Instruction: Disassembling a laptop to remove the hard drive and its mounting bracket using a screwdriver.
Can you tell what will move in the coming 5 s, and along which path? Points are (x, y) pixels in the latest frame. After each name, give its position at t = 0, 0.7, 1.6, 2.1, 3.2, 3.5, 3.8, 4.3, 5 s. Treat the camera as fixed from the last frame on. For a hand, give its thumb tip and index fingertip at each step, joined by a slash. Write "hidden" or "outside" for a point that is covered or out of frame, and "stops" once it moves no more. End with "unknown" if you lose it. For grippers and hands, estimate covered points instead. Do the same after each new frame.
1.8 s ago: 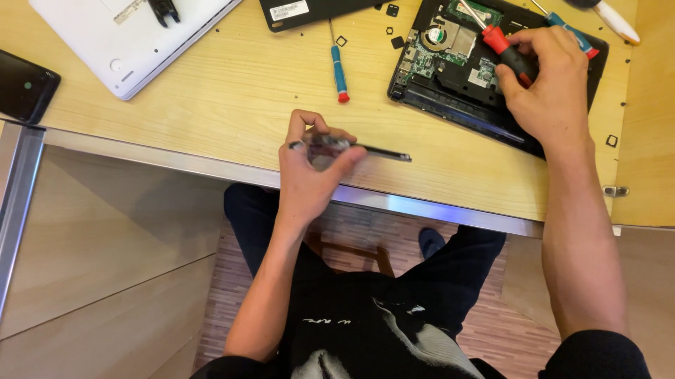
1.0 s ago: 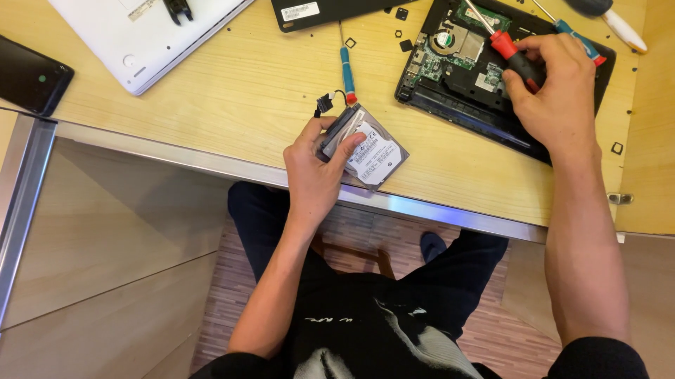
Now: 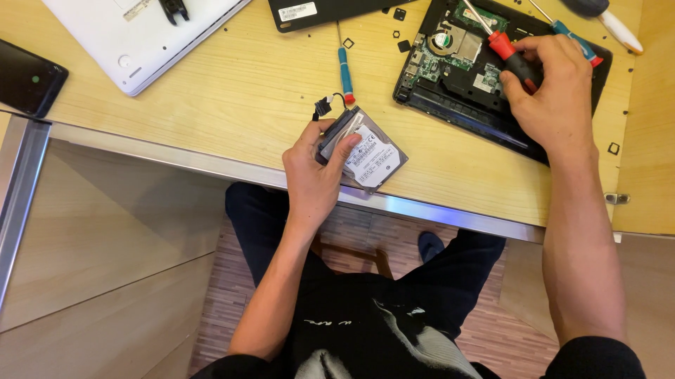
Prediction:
laptop hard drive with cable: (363, 149) (363, 149) (362, 148) (364, 146) (363, 138) (362, 140) (367, 146) (365, 142) (446, 131)
large red and black screwdriver: (502, 46) (504, 46) (504, 45) (506, 44) (516, 42) stops
small teal screwdriver with red cap: (567, 35) (567, 35) (567, 35) (567, 35) (567, 35) (570, 36) (572, 35) (582, 29) (650, 22)
left hand: (356, 136)/(346, 130) (358, 138)/(346, 131) (359, 132)/(347, 126) (357, 127)/(347, 121) (357, 122)/(342, 120) (356, 126)/(344, 122) (361, 131)/(346, 121) (358, 127)/(344, 113) (438, 125)/(429, 108)
right hand: (509, 74)/(516, 53) (508, 77)/(517, 51) (517, 65)/(520, 48) (515, 69)/(520, 48) (633, 40)/(628, 26) (577, 60)/(584, 41) (579, 58)/(586, 40) (602, 39)/(605, 32) (658, 40)/(663, 18)

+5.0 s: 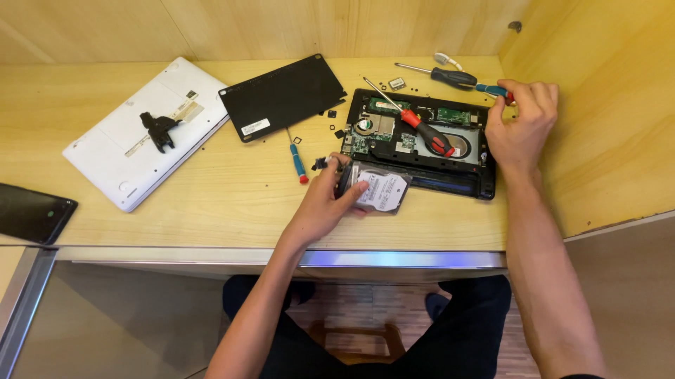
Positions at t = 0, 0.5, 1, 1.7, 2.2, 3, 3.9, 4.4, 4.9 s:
laptop hard drive with cable: (374, 188) (360, 190) (360, 191) (351, 206) (227, 207) (312, 181) (319, 179) stops
small teal screwdriver with red cap: (296, 159) (296, 159) (296, 159) (296, 159) (299, 168) (378, 153) hidden hidden hidden
small teal screwdriver with red cap: (486, 89) (464, 95) stops
left hand: (366, 185)/(358, 175) (350, 187)/(353, 163) (362, 205)/(356, 171) (339, 217)/(338, 191) (217, 218)/(201, 202) (307, 189)/(297, 163) (315, 185)/(306, 165) stops
right hand: (504, 98)/(498, 85) (481, 110)/(476, 98) (485, 101)/(482, 101) (459, 104)/(452, 106) (314, 167)/(310, 155) (389, 136)/(390, 138) unknown

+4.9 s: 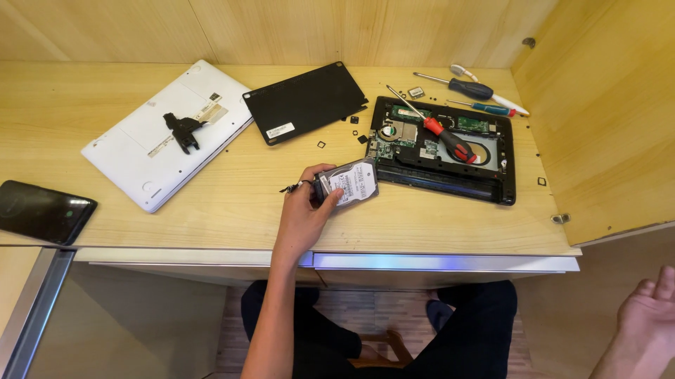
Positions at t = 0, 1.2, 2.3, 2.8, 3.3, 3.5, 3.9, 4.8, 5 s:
small teal screwdriver with red cap: hidden (604, 308) (417, 220) (433, 196) (438, 216) (438, 216) (444, 204) stops
left hand: (339, 190)/(335, 169) (341, 189)/(337, 166) (343, 201)/(337, 175) (345, 202)/(340, 172) (344, 197)/(341, 175) (346, 198)/(341, 175) (350, 203)/(343, 174) stops
right hand: outside (619, 283)/(592, 289) (412, 218)/(403, 202) (431, 196)/(429, 191) (572, 263)/(566, 262) (473, 258)/(478, 245) (462, 210)/(466, 192) (452, 227)/(453, 215) (457, 227)/(454, 220)

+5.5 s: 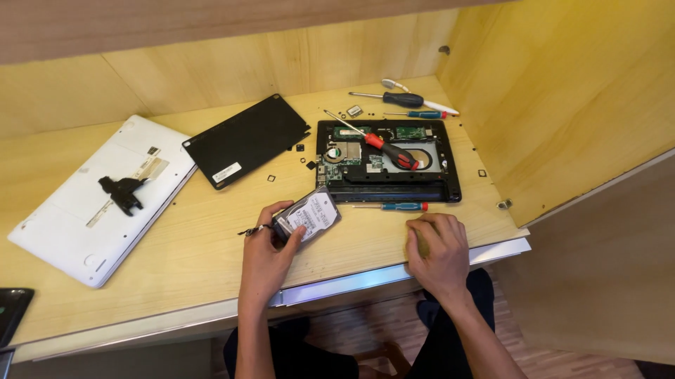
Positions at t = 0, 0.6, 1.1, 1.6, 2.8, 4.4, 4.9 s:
right hand: (412, 231)/(408, 228) (413, 231)/(409, 225) (414, 232)/(409, 225) (417, 236)/(411, 227) (452, 263)/(448, 261) unknown

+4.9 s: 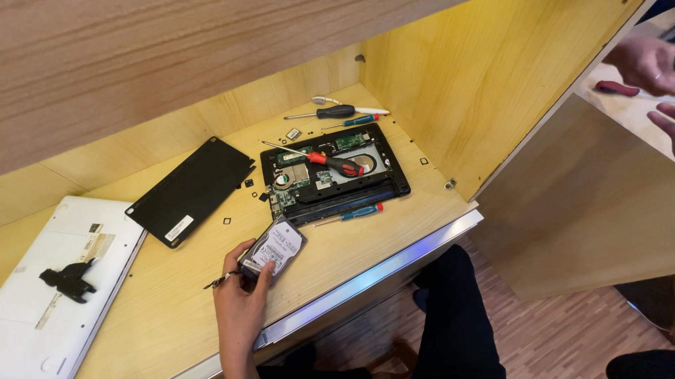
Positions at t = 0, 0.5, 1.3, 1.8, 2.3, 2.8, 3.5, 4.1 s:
laptop hard drive with cable: (273, 251) (271, 253) (276, 266) (269, 272) (270, 270) stops
small teal screwdriver with red cap: hidden hidden (356, 239) (331, 253) (325, 258) (324, 257) (310, 256) (298, 264)
left hand: (270, 264)/(255, 244) (269, 267)/(256, 241) (264, 281)/(241, 262) (301, 281)/(298, 266) (307, 278)/(302, 271) stops

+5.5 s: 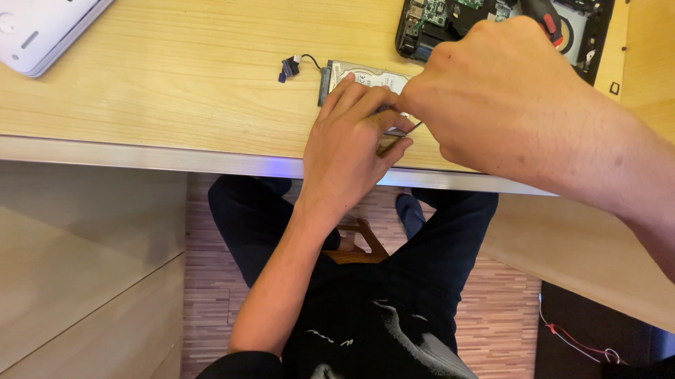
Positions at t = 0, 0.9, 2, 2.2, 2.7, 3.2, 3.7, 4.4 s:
laptop hard drive with cable: (367, 93) (378, 164) (370, 135) (370, 135) (371, 136) (370, 135) (373, 136) (377, 138)
small teal screwdriver with red cap: (421, 122) (527, 178) (461, 139) (460, 139) (411, 123) hidden hidden hidden
left hand: (409, 141)/(404, 126) (403, 139)/(362, 146) (395, 156)/(389, 105) (394, 156)/(388, 104) (384, 152)/(385, 106) (386, 152)/(384, 107) (406, 138)/(418, 119) (399, 126)/(388, 132)
right hand: (468, 104)/(466, 120) (510, 181)/(515, 170) (449, 142)/(441, 133) (450, 143)/(442, 133) (443, 105)/(455, 123) (429, 102)/(441, 102) (427, 110)/(429, 117) (423, 127)/(429, 123)

